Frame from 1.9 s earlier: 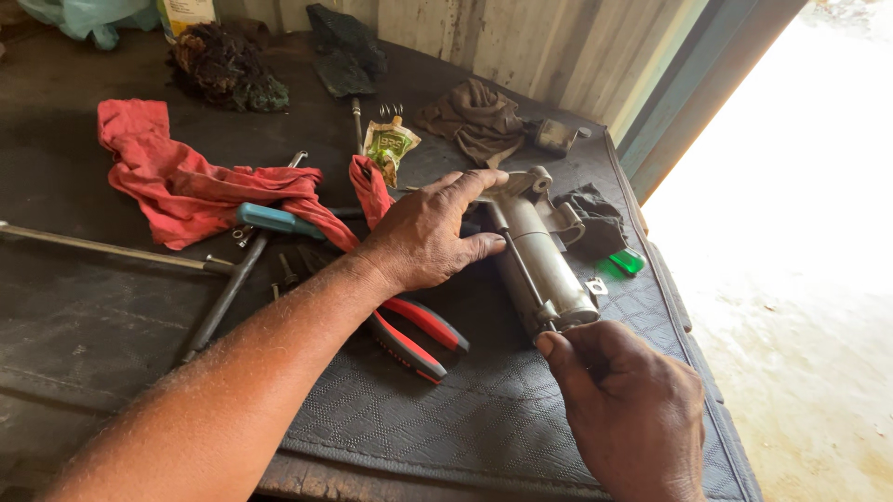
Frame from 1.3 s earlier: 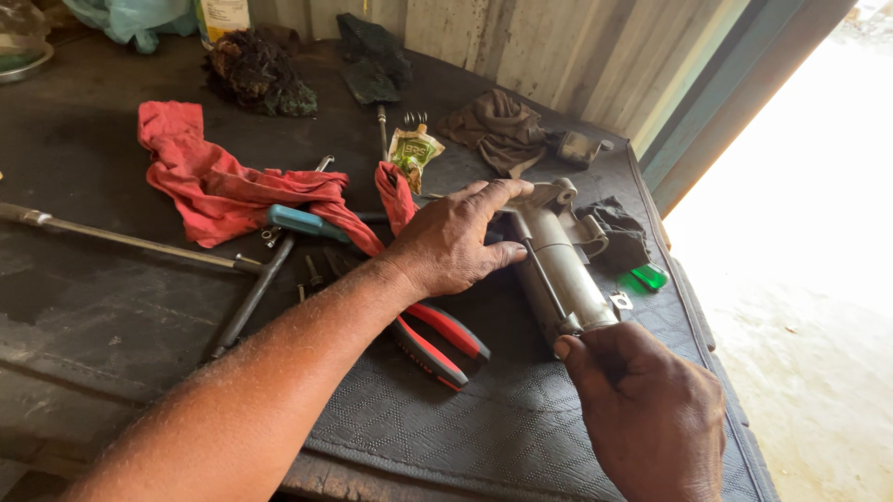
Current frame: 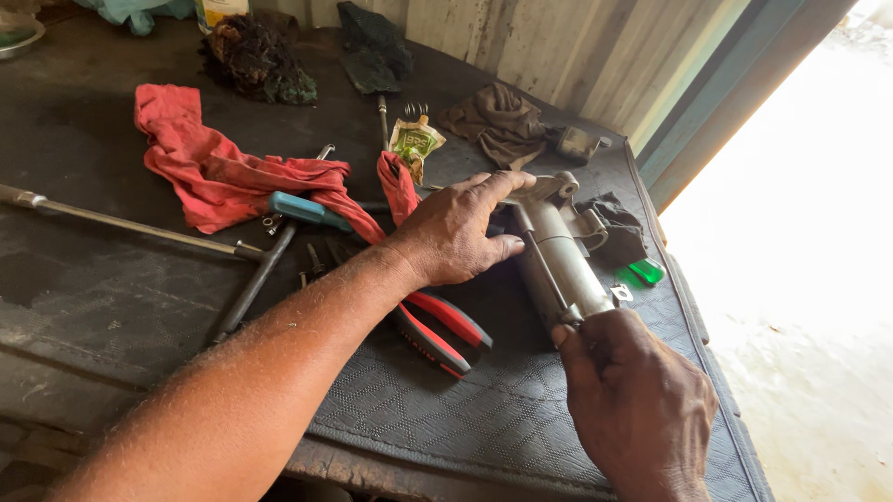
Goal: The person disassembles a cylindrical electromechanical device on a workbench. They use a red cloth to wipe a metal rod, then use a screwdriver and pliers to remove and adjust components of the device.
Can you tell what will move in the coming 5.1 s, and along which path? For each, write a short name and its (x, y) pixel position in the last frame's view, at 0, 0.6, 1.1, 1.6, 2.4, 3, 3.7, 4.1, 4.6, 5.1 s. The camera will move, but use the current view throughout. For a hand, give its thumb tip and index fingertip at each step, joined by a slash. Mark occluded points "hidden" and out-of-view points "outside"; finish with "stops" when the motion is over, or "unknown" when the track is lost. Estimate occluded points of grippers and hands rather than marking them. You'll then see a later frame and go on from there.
cylindrical metal starter motor: (558, 259) (559, 261) (557, 261) (558, 262) (558, 263) (558, 262) (558, 264) (574, 271) stops
red cloth: (230, 177) (230, 177) (230, 177) (230, 177) (230, 177) (230, 177) (230, 177) (230, 177) (230, 177) (216, 158)
left hand: (520, 248)/(526, 179) (521, 248)/(526, 179) (519, 247)/(526, 178) (521, 248)/(526, 176) (518, 249)/(525, 181) (517, 251)/(522, 185) (516, 250)/(522, 185) (498, 207)/(495, 139) (345, 106)/(324, 104) (303, 154)/(291, 158)
right hand: (558, 327)/(588, 342) (556, 323)/(584, 347) (554, 325)/(583, 347) (553, 321)/(585, 343) (553, 322)/(583, 339) (552, 322)/(581, 345) (556, 325)/(578, 345) (584, 300)/(616, 338) (633, 177)/(646, 201) (605, 183)/(612, 200)

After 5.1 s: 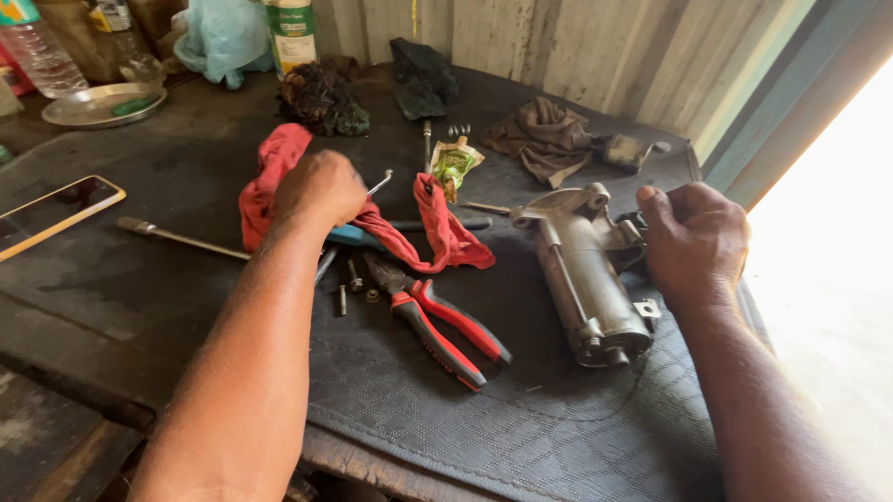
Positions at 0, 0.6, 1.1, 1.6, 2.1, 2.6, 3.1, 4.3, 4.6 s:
red cloth: (276, 188) (331, 192) (291, 169) (291, 172) (386, 191) (391, 202) (395, 200) (416, 204) (412, 205)
long metal through-bolt: hidden hidden hidden hidden (500, 196) (522, 171) (521, 191) (579, 188) (589, 213)
left hand: (354, 179)/(345, 184) (313, 99)/(303, 91) (353, 200)/(344, 190) (374, 180)/(360, 177) (474, 128)/(476, 134) (514, 160)/(519, 164) (483, 141)/(488, 156) (572, 234)/(549, 231) (574, 240)/(554, 240)
right hand: (646, 191)/(658, 209) (644, 190)/(657, 207) (640, 190)/(652, 205) (640, 189)/(654, 207) (625, 169)/(642, 172) (550, 219)/(565, 203) (549, 228)/(552, 200) (563, 205)/(571, 182) (613, 174)/(626, 200)

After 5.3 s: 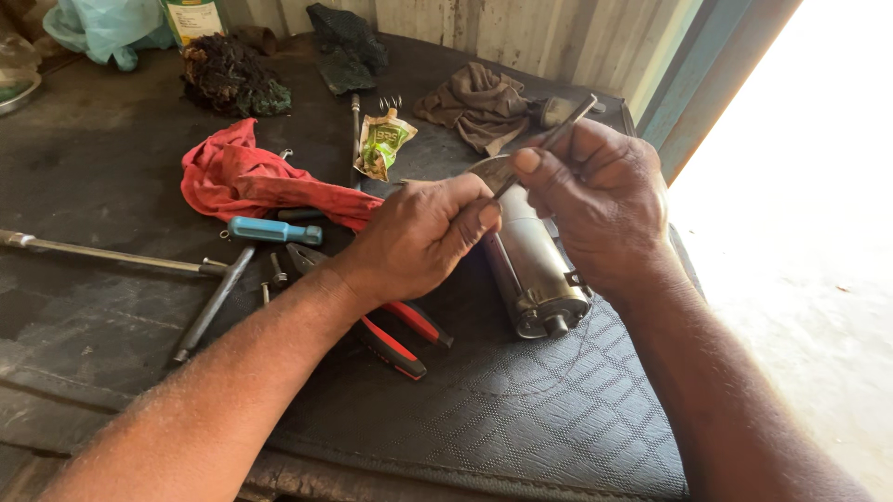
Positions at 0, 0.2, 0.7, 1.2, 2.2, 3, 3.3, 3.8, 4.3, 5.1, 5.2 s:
red cloth: (272, 184) (271, 184) (272, 184) (271, 184) (276, 184) (274, 185) (264, 183) (254, 180) stops
long metal through-bolt: (541, 148) (539, 158) (544, 156) (531, 136) (465, 137) (439, 155) (442, 176) (428, 142) (421, 141) (636, 86) (633, 89)
left hand: (501, 211)/(482, 217) (508, 227)/(489, 225) (509, 228)/(496, 221) (508, 215)/(491, 224) (421, 124)/(446, 132) (453, 154)/(438, 113) (393, 122)/(377, 99) (394, 140)/(419, 104) (421, 143)/(441, 136) (506, 167)/(478, 110) (542, 160)/(507, 114)
right hand: (522, 152)/(527, 171) (510, 162)/(551, 193) (496, 162)/(515, 174) (489, 161)/(536, 191) (484, 177)/(503, 193) (459, 210)/(475, 210) (453, 211)/(486, 222) (501, 176)/(477, 201) (480, 175)/(483, 219) (669, 141)/(650, 138) (668, 139)/(648, 140)

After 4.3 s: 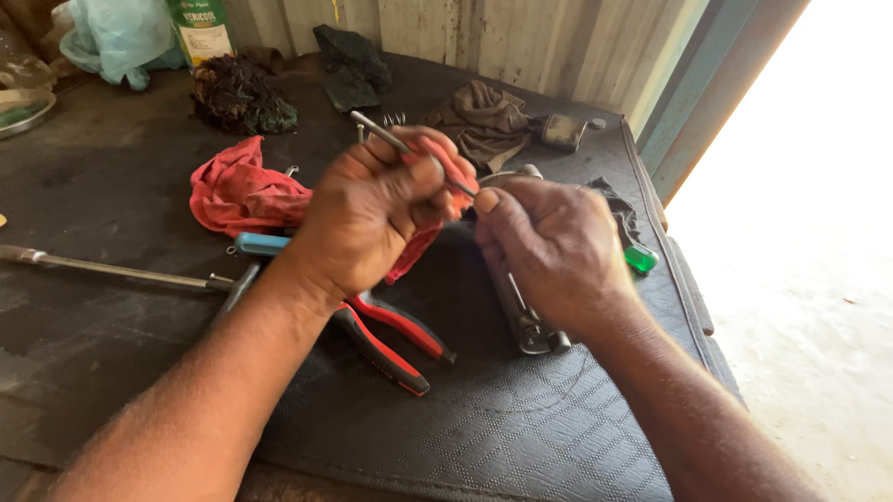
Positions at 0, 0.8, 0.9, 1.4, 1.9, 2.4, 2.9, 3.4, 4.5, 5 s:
cylindrical metal starter motor: (522, 293) (522, 293) (522, 293) (524, 279) (497, 284) (483, 287) (451, 294) stops
long metal through-bolt: (515, 290) (515, 290) (515, 290) (488, 294) hidden hidden hidden hidden hidden hidden
long metal through-bolt: (424, 160) (634, 105) (632, 107) (618, 114) (573, 134) (555, 151) (522, 246) (584, 391) (550, 382) (522, 326)
left hand: (425, 162)/(444, 155) (508, 184)/(480, 128) (543, 177)/(508, 132) (554, 190)/(510, 179) (533, 195)/(475, 194) (480, 200)/(428, 185) (441, 198)/(412, 192) (440, 193)/(425, 188) (441, 193)/(431, 184) (447, 194)/(438, 183)
right hand: (482, 193)/(485, 236) (668, 157)/(650, 155) (667, 156)/(647, 157) (653, 156)/(638, 154) (624, 157)/(608, 154) (601, 160)/(587, 159) (557, 270)/(556, 266) (626, 467)/(629, 462) (572, 453)/(579, 455) (507, 376)/(547, 350)

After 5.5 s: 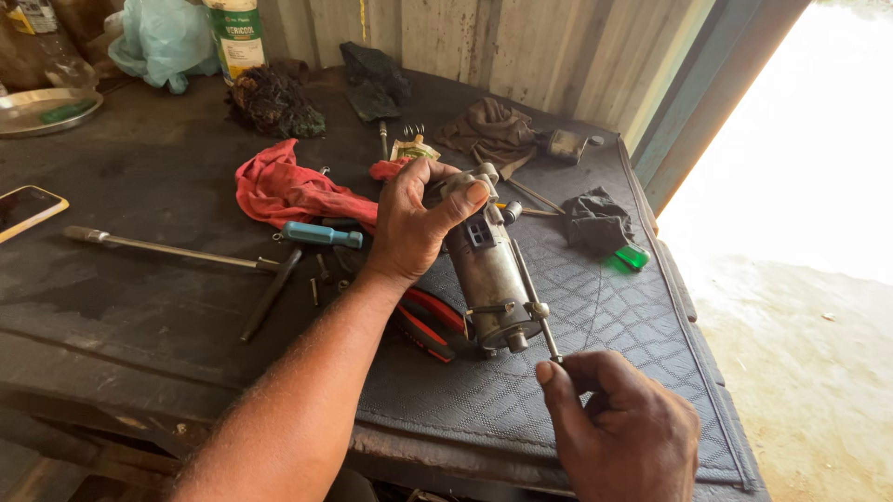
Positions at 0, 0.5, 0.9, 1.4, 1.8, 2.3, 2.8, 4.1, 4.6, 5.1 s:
cylindrical metal starter motor: (488, 262) (488, 262) (488, 261) (487, 262) (486, 262) (486, 262) (486, 262) (468, 219) stops
long metal through-bolt: (534, 300) (524, 280) (522, 276) (522, 275) (522, 275) (522, 275) (523, 274) (494, 208) (493, 210) (487, 212)
left hand: (481, 190)/(468, 186) (480, 192)/(466, 184) (480, 193)/(466, 184) (479, 193)/(465, 186) (480, 192)/(466, 186) (479, 193)/(465, 186) (480, 193)/(466, 185) (458, 166)/(410, 157) (445, 165)/(410, 166) (433, 173)/(406, 170)
right hand: (543, 360)/(564, 366) (538, 334)/(557, 348) (535, 329)/(556, 353) (540, 337)/(555, 347) (539, 334)/(555, 349) (539, 334)/(555, 351) (540, 333)/(555, 348) (538, 233)/(540, 255) (536, 245)/(544, 254) (536, 235)/(539, 269)

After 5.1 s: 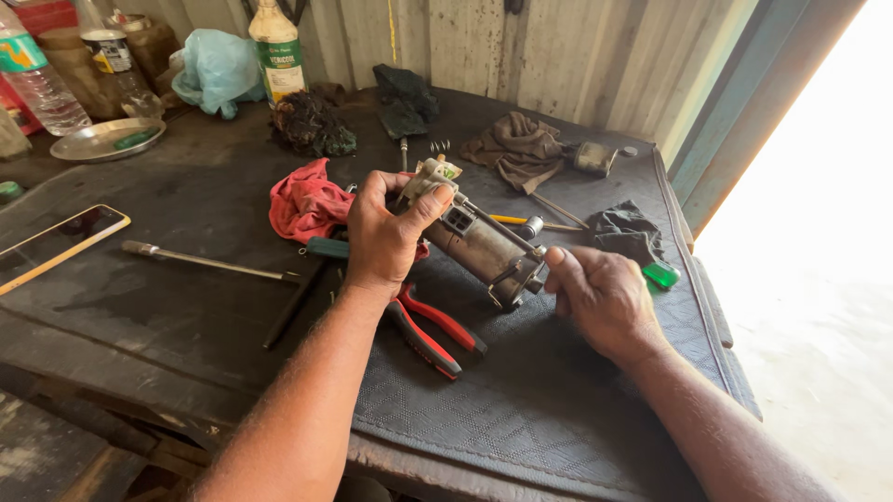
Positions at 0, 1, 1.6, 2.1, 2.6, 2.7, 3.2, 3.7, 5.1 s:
cylindrical metal starter motor: (476, 234) (466, 247) stops
long metal through-bolt: (502, 227) (487, 233) (486, 234) (486, 234) (488, 235) (491, 238) (490, 235) stops
left hand: (444, 190)/(421, 187) (406, 167)/(424, 188) stops
right hand: (551, 251)/(557, 286) (536, 276)/(560, 283) (535, 267)/(557, 293) (530, 274)/(552, 293) (528, 281)/(549, 304) (522, 295)/(555, 285) (527, 288)/(561, 294) (532, 277)/(548, 296) (530, 275)/(553, 302)

